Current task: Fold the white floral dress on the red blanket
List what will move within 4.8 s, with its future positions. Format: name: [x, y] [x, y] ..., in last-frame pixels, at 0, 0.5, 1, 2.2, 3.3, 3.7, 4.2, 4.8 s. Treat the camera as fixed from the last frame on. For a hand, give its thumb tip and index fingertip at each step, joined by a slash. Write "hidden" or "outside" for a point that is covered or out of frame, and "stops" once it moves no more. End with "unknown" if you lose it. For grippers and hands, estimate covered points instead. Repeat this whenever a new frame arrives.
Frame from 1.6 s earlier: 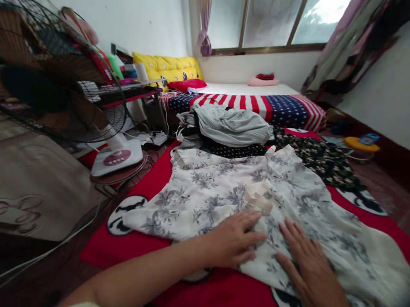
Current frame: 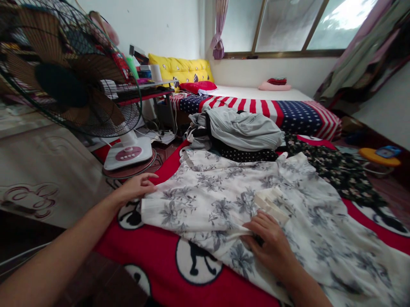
white floral dress: [256, 205] [254, 210] [265, 205] [271, 200] [269, 199] [269, 199] [264, 205] [257, 206]
left hand: [161, 187]/[158, 179] [163, 220]/[167, 212] [172, 177]/[172, 175] [193, 163]/[190, 165] unknown
right hand: [245, 232]/[243, 232] [258, 219]/[266, 199] [353, 233]/[358, 237] [238, 237]/[234, 240] [242, 240]/[237, 242] [273, 212]/[277, 199] [318, 239]/[317, 236] [299, 228]/[293, 218]

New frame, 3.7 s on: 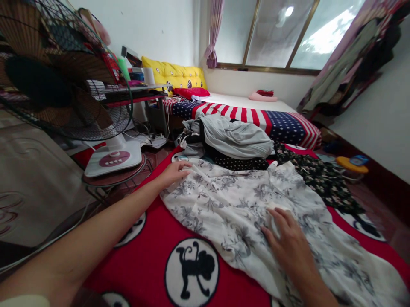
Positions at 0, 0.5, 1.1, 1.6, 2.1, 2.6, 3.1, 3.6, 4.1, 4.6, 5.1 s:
white floral dress: [263, 209] [259, 216] [251, 217] [245, 237] [236, 228] [240, 216] [232, 220] [228, 210] [232, 210] [231, 209] [243, 214]
left hand: [194, 172]/[193, 167] [189, 173]/[193, 162] [169, 194]/[174, 182] [103, 197]/[116, 200] [116, 193]/[115, 201] [179, 177]/[175, 179] [174, 178]/[171, 169] [257, 248]/[270, 253] [261, 256]/[271, 243] [262, 259]/[274, 241] [267, 265]/[275, 238]
right hand: [267, 222]/[270, 208] [311, 251]/[309, 247] [292, 239]/[286, 228] outside [334, 277]/[331, 281] [291, 213]/[286, 214] [304, 226]/[308, 214] [306, 269]/[300, 268] [284, 262]/[283, 261] [315, 259]/[317, 264] [323, 241]/[330, 250]

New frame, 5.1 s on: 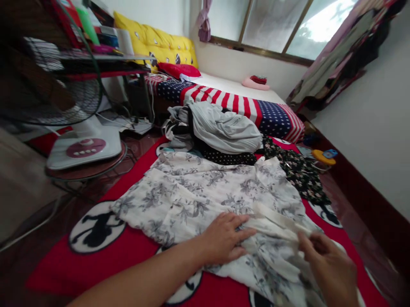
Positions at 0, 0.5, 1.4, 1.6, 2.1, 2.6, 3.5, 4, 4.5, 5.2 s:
white floral dress: [227, 209] [231, 202] [230, 203] [232, 203] [209, 210] [222, 197] [216, 205] [213, 206] [205, 203] [216, 209]
left hand: [246, 256]/[255, 233] [220, 241]/[226, 220] [159, 209]/[151, 186] [160, 204]/[151, 184] [176, 205]/[177, 192] [233, 233]/[245, 221] [236, 237]/[245, 220] [235, 234]/[246, 221] [234, 236]/[243, 218] [193, 170]/[198, 163]
right hand: [295, 233]/[299, 239] [224, 246]/[226, 226] [222, 246]/[220, 226] [222, 245]/[221, 225] [219, 250]/[219, 226] [231, 260]/[232, 235] outside [305, 253]/[302, 245] unknown

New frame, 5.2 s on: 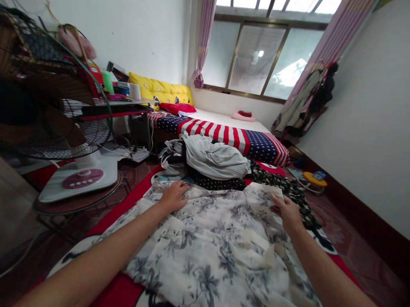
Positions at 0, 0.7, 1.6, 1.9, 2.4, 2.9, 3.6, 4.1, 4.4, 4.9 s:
white floral dress: [208, 239] [199, 257] [196, 250] [194, 247] [195, 248] [208, 254] [207, 262] [207, 258] [206, 254] [200, 251]
left hand: [186, 197]/[190, 189] [152, 194]/[157, 196] [256, 278]/[261, 258] [250, 262]/[253, 244] [256, 292]/[265, 265] [261, 290]/[259, 254] [138, 226]/[139, 220] [152, 229]/[154, 224] [219, 273]/[221, 258] [228, 279]/[234, 271]
right hand: [269, 196]/[271, 194] [289, 278]/[285, 274] [309, 257]/[311, 245] [311, 249]/[310, 251] [314, 254]/[316, 270] [292, 255]/[297, 249] [282, 289]/[279, 284] outside outside/[287, 289] [299, 293]/[294, 289]

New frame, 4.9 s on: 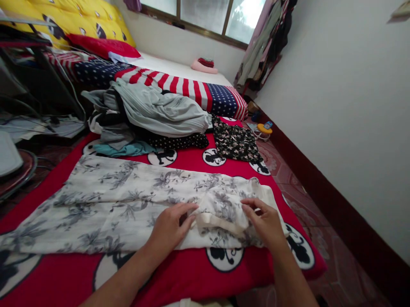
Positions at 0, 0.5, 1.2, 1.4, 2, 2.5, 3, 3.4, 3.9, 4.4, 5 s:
white floral dress: [163, 205] [163, 205] [177, 207] [175, 206] [188, 206] [209, 210] [225, 212] [230, 212] stops
left hand: [192, 216]/[198, 208] [192, 218]/[198, 214] [152, 202]/[159, 198] [93, 184]/[75, 173] [103, 188]/[100, 187] [155, 201]/[157, 184] [211, 204]/[214, 187] [223, 209]/[227, 191] [227, 213]/[232, 190] [213, 183]/[213, 174] [218, 196]/[221, 185]
right hand: [244, 205]/[241, 204] [247, 196]/[244, 196] [212, 215]/[208, 200] [196, 222]/[188, 211] [141, 222]/[140, 203] [177, 189]/[178, 181] [256, 192]/[256, 186] [269, 200]/[267, 192] [270, 193]/[276, 188] [268, 186]/[268, 189] [276, 225]/[286, 235]

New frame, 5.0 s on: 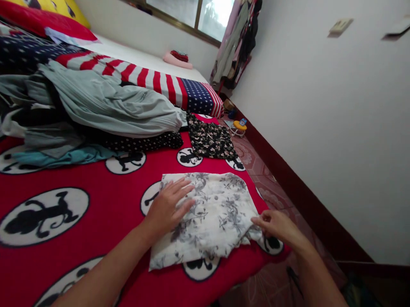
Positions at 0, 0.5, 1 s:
left hand: [192, 201]/[196, 187] [199, 232]/[201, 201] [159, 195]/[158, 194]
right hand: [252, 218]/[261, 226] [266, 218]/[269, 218] [207, 213]/[206, 203]

